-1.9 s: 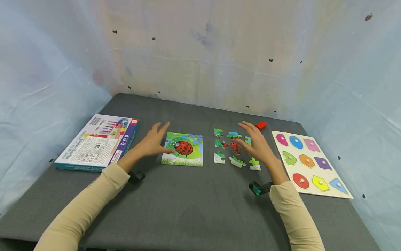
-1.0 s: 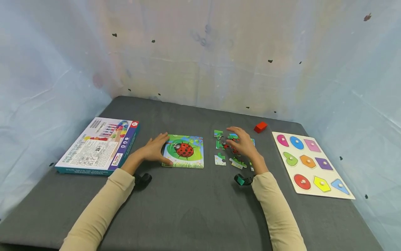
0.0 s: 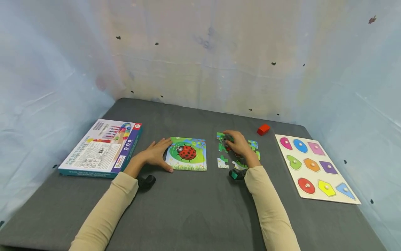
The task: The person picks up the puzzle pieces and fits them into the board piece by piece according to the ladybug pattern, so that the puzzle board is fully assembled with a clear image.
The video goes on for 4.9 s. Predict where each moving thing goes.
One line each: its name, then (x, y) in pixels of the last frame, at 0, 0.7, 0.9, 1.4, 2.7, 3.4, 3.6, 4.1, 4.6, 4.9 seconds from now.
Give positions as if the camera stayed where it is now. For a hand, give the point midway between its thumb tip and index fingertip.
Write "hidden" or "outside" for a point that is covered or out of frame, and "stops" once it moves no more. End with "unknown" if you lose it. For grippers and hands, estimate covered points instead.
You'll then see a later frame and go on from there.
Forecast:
green corner puzzle piece: (221, 136) (220, 136) (220, 136) (209, 133) (176, 142) stops
right hand: (221, 137) (219, 138) (219, 138) (208, 135) (177, 145) (175, 146) stops

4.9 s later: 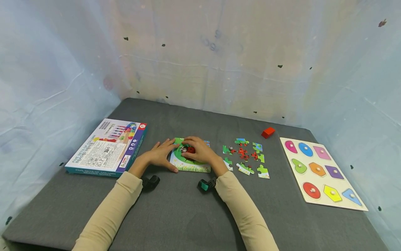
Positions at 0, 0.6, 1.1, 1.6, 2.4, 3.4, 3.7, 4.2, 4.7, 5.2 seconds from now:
right hand: (179, 149) (180, 150) (180, 150) (180, 150) (181, 144) (207, 140) (221, 137) (239, 141) stops

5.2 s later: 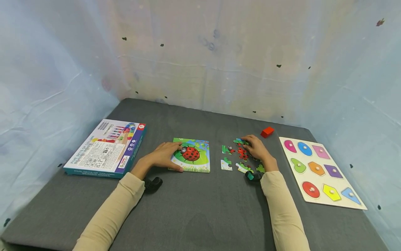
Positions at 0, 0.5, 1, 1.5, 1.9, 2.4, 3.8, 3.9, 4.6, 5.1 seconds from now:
blue and green edge puzzle piece: (240, 141) (229, 134) (209, 136) (194, 141) (191, 142) stops
right hand: (240, 142) (229, 137) (209, 140) (192, 145) (190, 147) (189, 148) (188, 148) (188, 148) (188, 151) (187, 153)

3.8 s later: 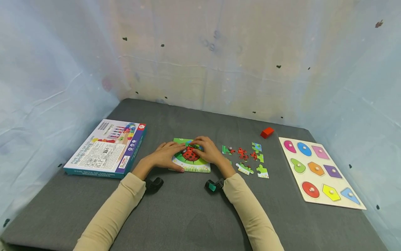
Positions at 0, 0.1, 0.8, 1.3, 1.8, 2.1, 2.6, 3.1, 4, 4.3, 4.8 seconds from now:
right hand: (188, 148) (188, 148) (188, 151) (188, 153) (188, 153) (188, 150) (217, 141) (245, 141) (258, 147) stops

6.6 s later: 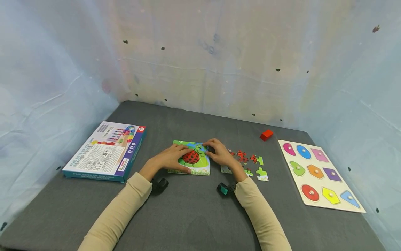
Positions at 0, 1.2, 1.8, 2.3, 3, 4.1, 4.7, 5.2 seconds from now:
green ladybug-head puzzle piece: (232, 153) (232, 153) (232, 153) (232, 153) (232, 153) (232, 153) (227, 152) (215, 148)
left hand: (190, 161) (194, 161) (187, 161) (181, 161) (178, 160) stops
right hand: (201, 150) (199, 152) (198, 162) (198, 163) (200, 162) (229, 151) (227, 154) (216, 150)

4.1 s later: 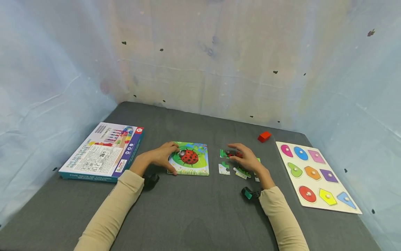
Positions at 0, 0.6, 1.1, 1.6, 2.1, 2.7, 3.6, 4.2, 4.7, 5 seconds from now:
green ladybug-head puzzle piece: (225, 153) (225, 154) (213, 149) (187, 152) (177, 155) stops
right hand: (227, 153) (225, 155) (214, 152) (192, 153) (178, 158) stops

